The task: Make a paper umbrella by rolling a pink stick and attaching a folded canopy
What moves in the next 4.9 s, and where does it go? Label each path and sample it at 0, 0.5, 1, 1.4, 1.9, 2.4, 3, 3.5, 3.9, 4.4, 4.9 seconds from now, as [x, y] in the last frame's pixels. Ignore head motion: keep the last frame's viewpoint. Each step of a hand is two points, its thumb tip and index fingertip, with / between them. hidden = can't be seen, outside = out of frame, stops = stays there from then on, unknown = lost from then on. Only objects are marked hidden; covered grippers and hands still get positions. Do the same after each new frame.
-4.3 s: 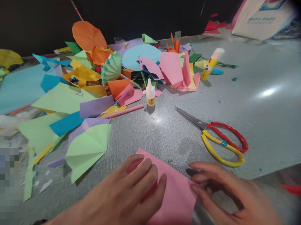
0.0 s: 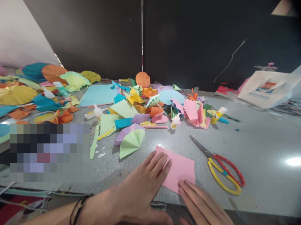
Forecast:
pink paper sheet: [175, 170] [174, 168] [172, 165] [162, 128] [161, 136] [159, 136] [161, 135] [159, 136] [160, 136] [159, 138] [159, 139]
left hand: outside/[174, 165] outside/[156, 178] [112, 170]/[129, 165] [145, 127]/[146, 132] [149, 142]/[156, 143] [150, 145]/[153, 145] [148, 141]/[153, 142] [145, 138]/[151, 137] [147, 142]/[150, 142] [145, 142]/[152, 132] [145, 144]/[155, 135]

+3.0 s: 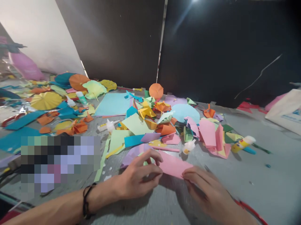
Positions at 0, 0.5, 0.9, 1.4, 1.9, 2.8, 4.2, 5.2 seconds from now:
pink paper sheet: [173, 166] [171, 167] [172, 167] [171, 170] [171, 172] [175, 173] [176, 185] [178, 186]
left hand: [158, 172]/[163, 176] [155, 169]/[162, 171] [157, 175]/[160, 177] [154, 173]/[164, 166] [154, 177]/[167, 172] [155, 180]/[168, 172] [158, 182]/[168, 176] [158, 180]/[164, 184]
right hand: [192, 179]/[184, 179] [190, 181]/[182, 184] [189, 178]/[182, 181] [188, 182]/[181, 184] [188, 182]/[181, 186] [193, 181]/[188, 181] [188, 177]/[187, 178] [188, 178]/[188, 172]

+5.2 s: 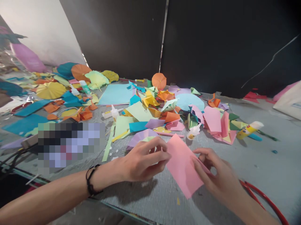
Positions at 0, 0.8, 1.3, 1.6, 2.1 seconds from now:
pink paper sheet: [184, 166] [185, 166] [185, 166] [185, 165] [187, 159]
left hand: [164, 159]/[171, 161] [167, 164]/[171, 165] [170, 168]/[168, 166] [167, 163]/[172, 162] [168, 168]/[169, 166]
right hand: [194, 160]/[193, 155] [195, 161]/[194, 155] [194, 161]/[194, 155] [194, 161]/[194, 155] [202, 160]/[201, 155]

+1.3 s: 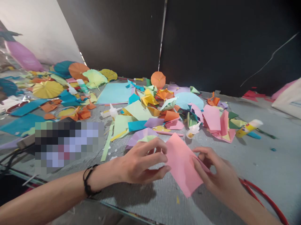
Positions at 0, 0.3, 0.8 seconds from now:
pink paper sheet: [184, 164] [184, 164] [187, 158]
right hand: [193, 159]/[193, 154] [193, 160]/[193, 154] [202, 159]/[200, 153]

